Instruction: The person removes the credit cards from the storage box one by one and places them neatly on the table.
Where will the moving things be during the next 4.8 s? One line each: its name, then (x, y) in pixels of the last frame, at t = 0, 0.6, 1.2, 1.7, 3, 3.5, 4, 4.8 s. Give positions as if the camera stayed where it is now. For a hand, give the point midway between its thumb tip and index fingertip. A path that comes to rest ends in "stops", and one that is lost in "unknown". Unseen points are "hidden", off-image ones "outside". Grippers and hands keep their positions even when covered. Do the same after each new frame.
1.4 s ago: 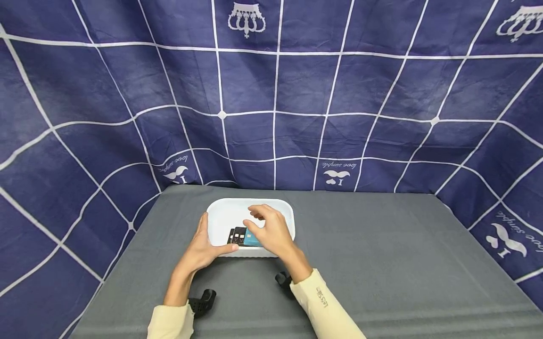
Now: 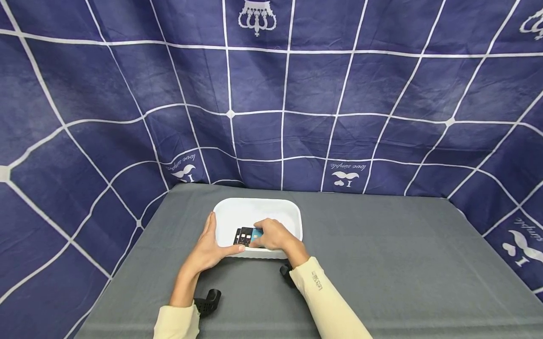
light blue VIP card: (260, 235) (260, 234) (260, 231) (259, 231) (264, 226) (289, 218) (316, 214) (314, 226)
right hand: (247, 238) (249, 236) (252, 237) (252, 238) (255, 230) (281, 220) (308, 216) (307, 228)

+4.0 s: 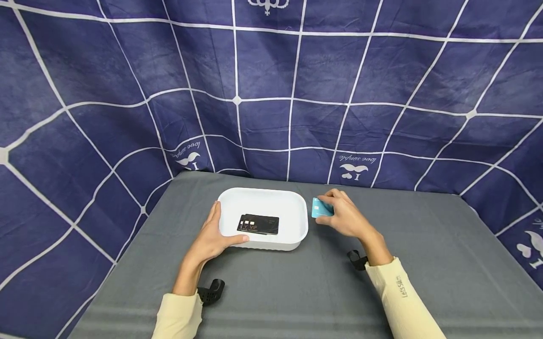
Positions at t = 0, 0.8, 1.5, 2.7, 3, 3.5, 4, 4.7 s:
light blue VIP card: (324, 209) (321, 220) stops
right hand: (315, 210) (313, 222) (309, 223) (309, 208) (297, 195) (265, 199) (254, 205) (250, 213)

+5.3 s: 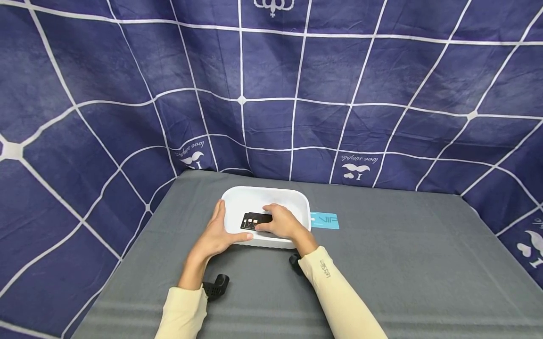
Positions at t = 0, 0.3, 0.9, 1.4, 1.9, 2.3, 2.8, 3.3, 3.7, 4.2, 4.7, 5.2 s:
black VIP card: (264, 221) (265, 221) (264, 222) (264, 221) (264, 221) (265, 220) (265, 219) (265, 218) (267, 214) (287, 209) (308, 207) (326, 209)
right hand: (255, 219) (255, 222) (257, 227) (259, 227) (259, 226) (258, 225) (257, 223) (257, 221) (260, 217) (281, 211) (302, 208) (321, 209)

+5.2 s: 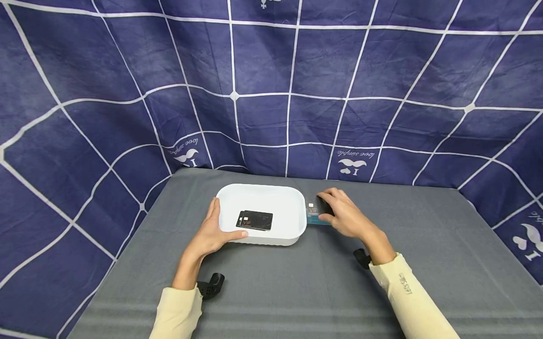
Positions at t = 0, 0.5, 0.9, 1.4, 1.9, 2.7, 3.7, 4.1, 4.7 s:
black VIP card: (321, 206) (337, 211) (346, 215) stops
right hand: (316, 206) (333, 212) (341, 216) (344, 220) (344, 220) (344, 220) (343, 219) (342, 220) (328, 201)

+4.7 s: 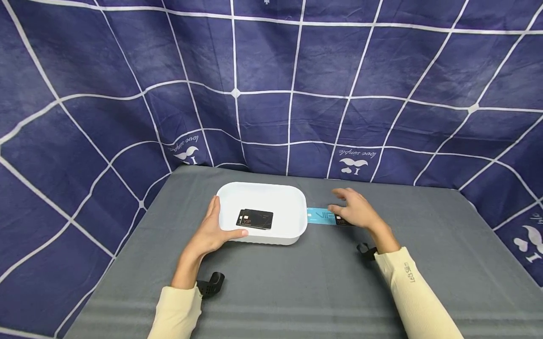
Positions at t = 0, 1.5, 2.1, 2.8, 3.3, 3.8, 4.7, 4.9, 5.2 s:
right hand: (330, 201) (249, 207) (248, 218) stops

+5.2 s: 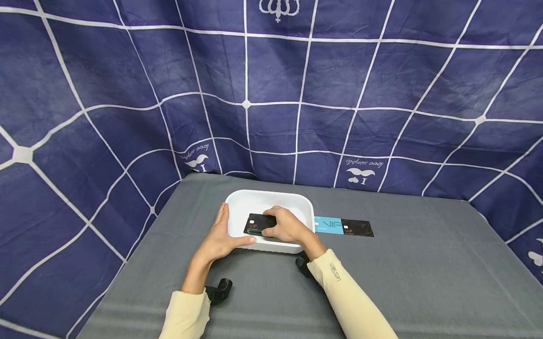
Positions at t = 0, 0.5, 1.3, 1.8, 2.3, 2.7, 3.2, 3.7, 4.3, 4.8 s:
black VIP card: (265, 224) (269, 222) (306, 220) (328, 224) (352, 228) (370, 231) (383, 233) (390, 233) (387, 230) (386, 229)
right hand: (259, 226) (265, 225) (302, 222) (324, 227) (349, 229) (367, 232) (381, 236) (389, 236) stops

